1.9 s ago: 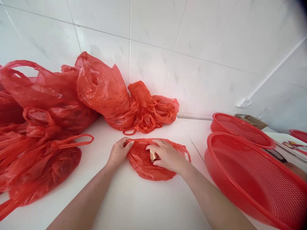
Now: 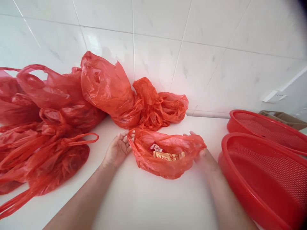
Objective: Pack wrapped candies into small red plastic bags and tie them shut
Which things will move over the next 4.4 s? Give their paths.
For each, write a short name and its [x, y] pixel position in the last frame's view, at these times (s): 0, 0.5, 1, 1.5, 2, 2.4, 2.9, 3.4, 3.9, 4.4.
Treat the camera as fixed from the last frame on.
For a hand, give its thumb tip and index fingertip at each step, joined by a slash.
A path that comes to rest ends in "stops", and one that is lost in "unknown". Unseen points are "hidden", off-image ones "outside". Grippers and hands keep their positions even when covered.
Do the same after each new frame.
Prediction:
small red plastic bag: [164, 157] [163, 152] [168, 147] [169, 150] [162, 150] [162, 144] [155, 149] [153, 153] [156, 158] [159, 154]
left hand: [124, 134]/[130, 133] [128, 130]/[127, 124] [126, 126]/[122, 109] [160, 157]/[159, 140] [142, 138]/[144, 136] [142, 139]/[144, 136] [142, 138]/[144, 137] [145, 140]/[148, 142] [156, 150]/[156, 147] [159, 153]/[153, 134]
right hand: [202, 149]/[190, 136] [193, 141]/[186, 140] [209, 138]/[194, 132] [189, 147]/[185, 139] [192, 138]/[187, 137] [196, 121]/[191, 121] [178, 129]/[176, 136] [163, 142]/[164, 148] [153, 152]/[150, 140] [161, 137]/[160, 141]

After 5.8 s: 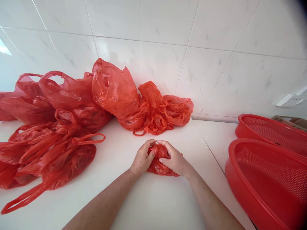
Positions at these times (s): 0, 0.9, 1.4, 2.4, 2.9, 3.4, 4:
small red plastic bag: [159, 160] [159, 158] [159, 159] [158, 159] [159, 157] [163, 153] [162, 152]
left hand: [153, 150]/[157, 142] [157, 153]/[158, 143] [153, 152]/[157, 150] [151, 152]/[157, 148] [150, 149]/[153, 148] [146, 142]/[147, 142] [150, 143]/[150, 142]
right hand: [163, 160]/[157, 142] [163, 152]/[159, 148] [164, 153]/[157, 146] [167, 153]/[158, 145] [168, 148]/[166, 140] [183, 139]/[182, 139] [175, 142]/[175, 148]

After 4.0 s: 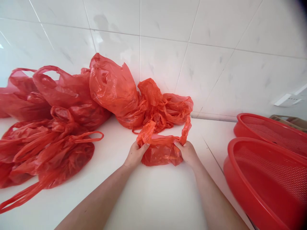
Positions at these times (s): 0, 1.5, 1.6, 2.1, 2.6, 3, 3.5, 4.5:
small red plastic bag: [162, 150] [160, 146] [161, 145] [163, 139] [159, 145] [161, 148] [159, 154] [162, 157]
left hand: [150, 142]/[150, 140] [139, 132]/[140, 131] [140, 135]/[140, 130] [143, 127]/[143, 125] [143, 132]/[146, 131] [144, 133]/[146, 133] [144, 133]/[147, 134] [162, 147]/[159, 133]
right hand: [175, 141]/[175, 146] [181, 141]/[179, 133] [183, 142]/[179, 131] [185, 121]/[182, 118] [179, 128]/[174, 128] [177, 130]/[177, 135] [174, 127]/[163, 135] [158, 136]/[157, 139]

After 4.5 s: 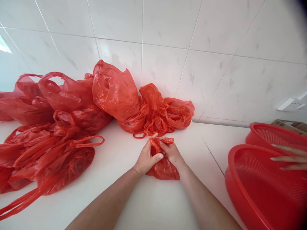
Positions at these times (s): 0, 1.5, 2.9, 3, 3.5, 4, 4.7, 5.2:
small red plastic bag: [163, 163] [162, 154] [163, 153] [164, 154] [165, 157] [146, 139] [94, 145] [99, 144]
left hand: [163, 153]/[160, 138] [155, 148]/[159, 146] [150, 143]/[152, 140] [160, 150]/[157, 137] [166, 164]/[164, 140] [141, 143]/[141, 134] [124, 147]/[125, 140] [134, 150]/[138, 141]
right hand: [159, 141]/[158, 144] [169, 135]/[162, 132] [176, 139]/[173, 137] [172, 139]/[170, 138] [165, 148]/[164, 145] [171, 141]/[170, 139] [162, 144]/[160, 138] [161, 141]/[162, 130]

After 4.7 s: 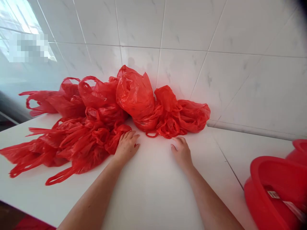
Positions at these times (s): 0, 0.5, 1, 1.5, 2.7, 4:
small red plastic bag: [166, 100] [166, 100] [166, 100] [168, 102] [171, 159] [185, 173]
left hand: [138, 143]/[140, 137] [147, 146]/[151, 139] [172, 136]/[170, 126] [169, 115]/[169, 112] [162, 143]/[163, 135] [166, 169]/[171, 160]
right hand: [174, 145]/[172, 138] [173, 141]/[174, 131] [170, 143]/[170, 134] [169, 143]/[170, 134] [188, 156]/[189, 149] [198, 156]/[198, 154]

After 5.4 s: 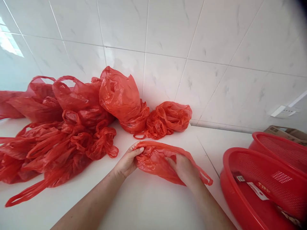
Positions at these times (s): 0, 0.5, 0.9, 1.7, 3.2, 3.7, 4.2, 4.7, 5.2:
handful of wrapped candies: [239, 178] [239, 178] [239, 178] [239, 178] hidden [237, 182] [233, 165] [228, 148] [161, 151]
left hand: [145, 148]/[147, 145] [139, 144]/[137, 138] [163, 174]/[172, 169] [150, 154]/[153, 148] [147, 153]/[148, 143] stops
right hand: [167, 158]/[169, 156] [176, 157]/[175, 155] [170, 164]/[170, 157] [167, 172]/[165, 159] unknown

